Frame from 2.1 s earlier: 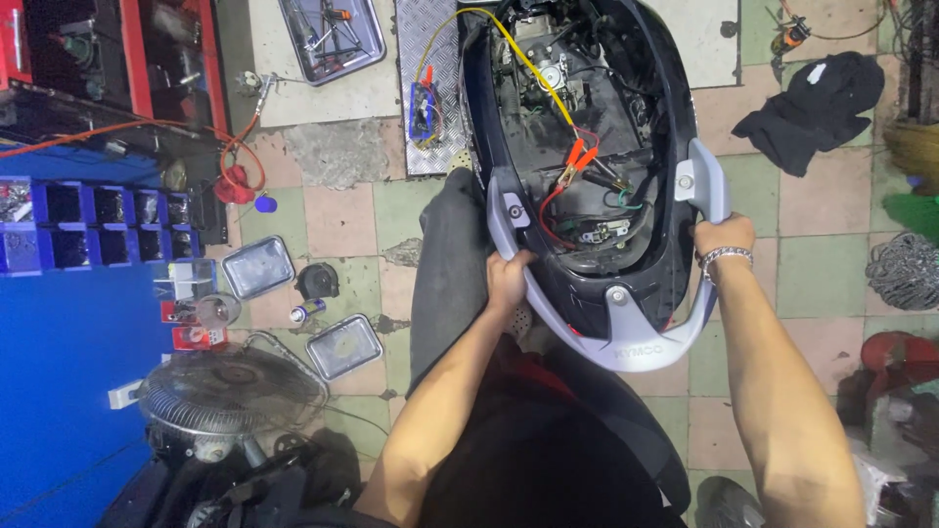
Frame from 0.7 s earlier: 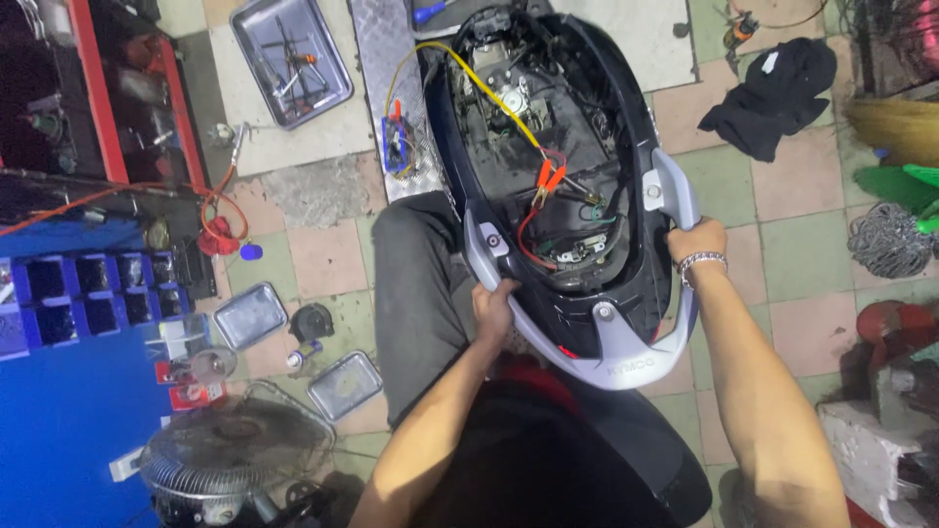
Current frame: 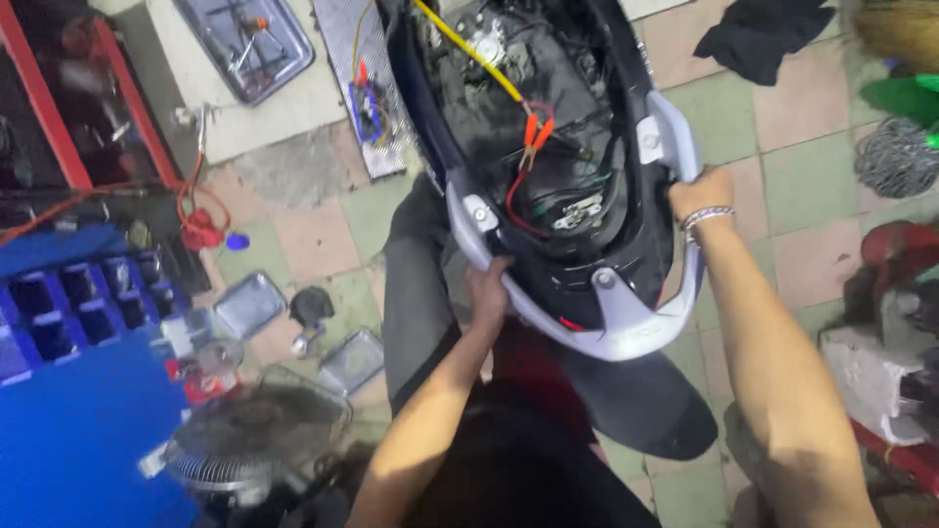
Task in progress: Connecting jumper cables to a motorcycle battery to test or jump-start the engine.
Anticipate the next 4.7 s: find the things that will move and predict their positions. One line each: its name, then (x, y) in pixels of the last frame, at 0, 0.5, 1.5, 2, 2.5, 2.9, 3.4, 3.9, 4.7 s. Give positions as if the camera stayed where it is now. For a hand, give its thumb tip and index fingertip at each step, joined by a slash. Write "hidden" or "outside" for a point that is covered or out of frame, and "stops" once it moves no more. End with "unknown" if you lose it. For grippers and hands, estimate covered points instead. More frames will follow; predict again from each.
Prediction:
left hand: (504, 263)/(490, 265) (502, 274)/(500, 277) (505, 267)/(497, 272) (508, 269)/(502, 275) (503, 263)/(487, 269) (504, 261)/(495, 267) (505, 270)/(495, 273) (512, 274)/(500, 279) (509, 275)/(500, 281)

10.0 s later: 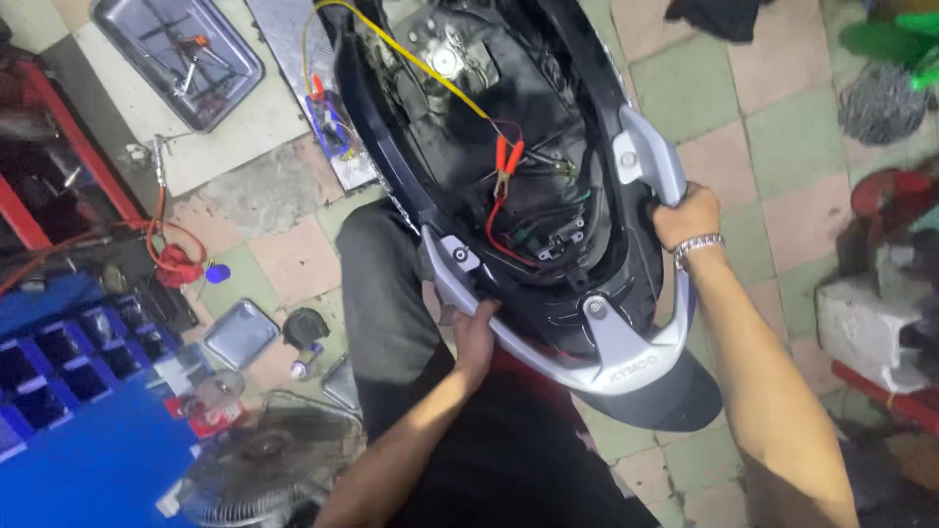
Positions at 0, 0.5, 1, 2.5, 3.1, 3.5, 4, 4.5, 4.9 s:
black scooter with silver grab rail: (511, 154) (516, 148) (528, 144) (516, 126) stops
left hand: (499, 299)/(489, 303) (496, 300)/(495, 298) (499, 296)/(499, 305) (13, 37)/(13, 37) outside outside outside outside outside
right hand: (652, 209)/(667, 194) (660, 202)/(668, 197) (678, 190)/(678, 185) outside (414, 34)/(425, 35) (384, 28)/(395, 22) (379, 18)/(388, 18) (391, 32)/(402, 38) (377, 29)/(401, 24)

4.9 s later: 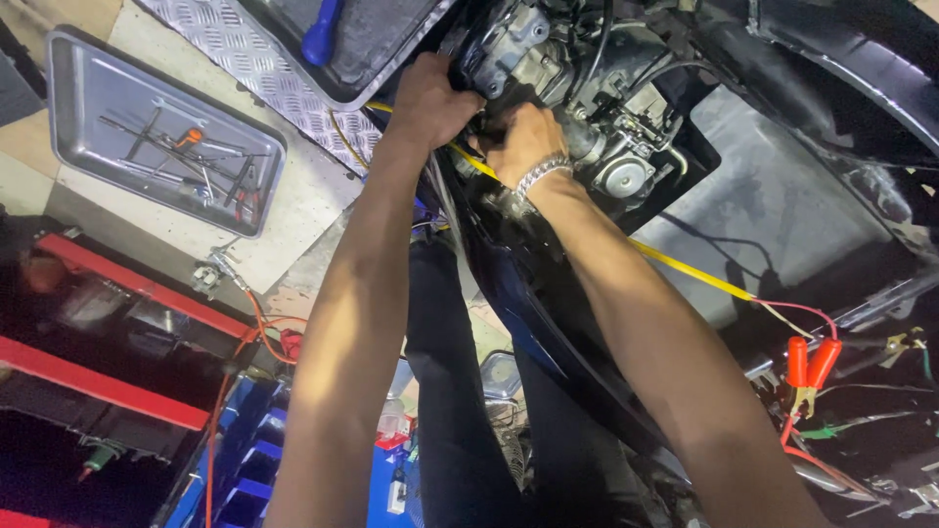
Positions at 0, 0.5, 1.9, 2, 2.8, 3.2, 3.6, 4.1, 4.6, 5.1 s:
left hand: (477, 103)/(462, 89) (466, 128)/(469, 109) (490, 123)/(474, 121) (491, 115)/(477, 117) (484, 116)/(475, 115) (480, 129)/(473, 110) (476, 110)/(466, 106) (479, 102)/(462, 113) (479, 110)/(475, 108) (484, 126)/(470, 108)
right hand: (489, 163)/(515, 130) (479, 146)/(487, 137) (478, 139)/(484, 137) (480, 138)/(484, 135) (489, 130)/(495, 129) (482, 124)/(487, 124) (479, 151)/(487, 148) (489, 135)/(494, 136) (491, 137)/(502, 141) (489, 148)/(493, 141)

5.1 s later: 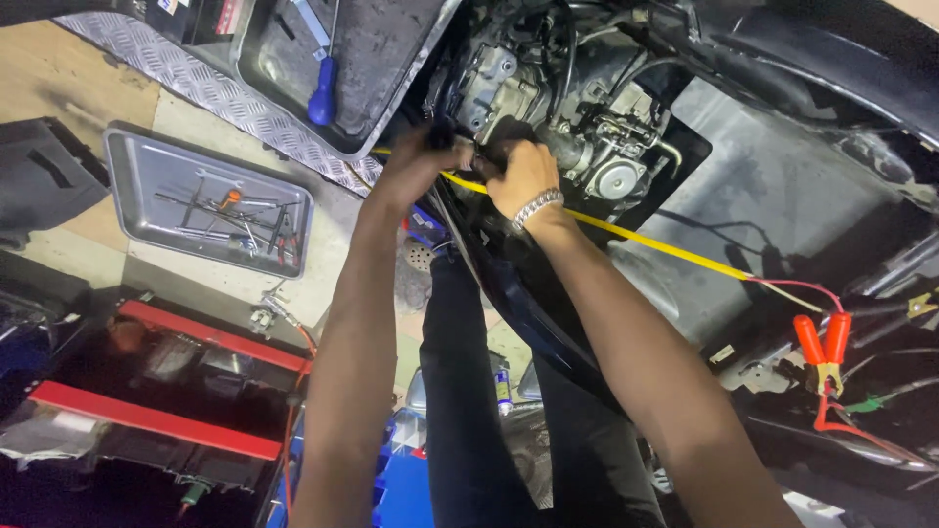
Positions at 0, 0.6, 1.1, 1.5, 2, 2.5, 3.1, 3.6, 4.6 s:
left hand: (477, 156)/(464, 140) (496, 178)/(472, 158) (485, 156)/(478, 173) (485, 161)/(470, 154) (477, 143)/(459, 134) (474, 135)/(462, 122) (479, 139)/(465, 134) (468, 154)/(461, 143) (453, 159)/(447, 143)
right hand: (489, 170)/(493, 163) (504, 146)/(496, 132) (485, 135)/(485, 129) (496, 174)/(497, 165) (474, 165)/(476, 159) (478, 172)/(483, 165) (480, 178)/(490, 163) (469, 183)/(485, 172) (477, 174)/(493, 173)

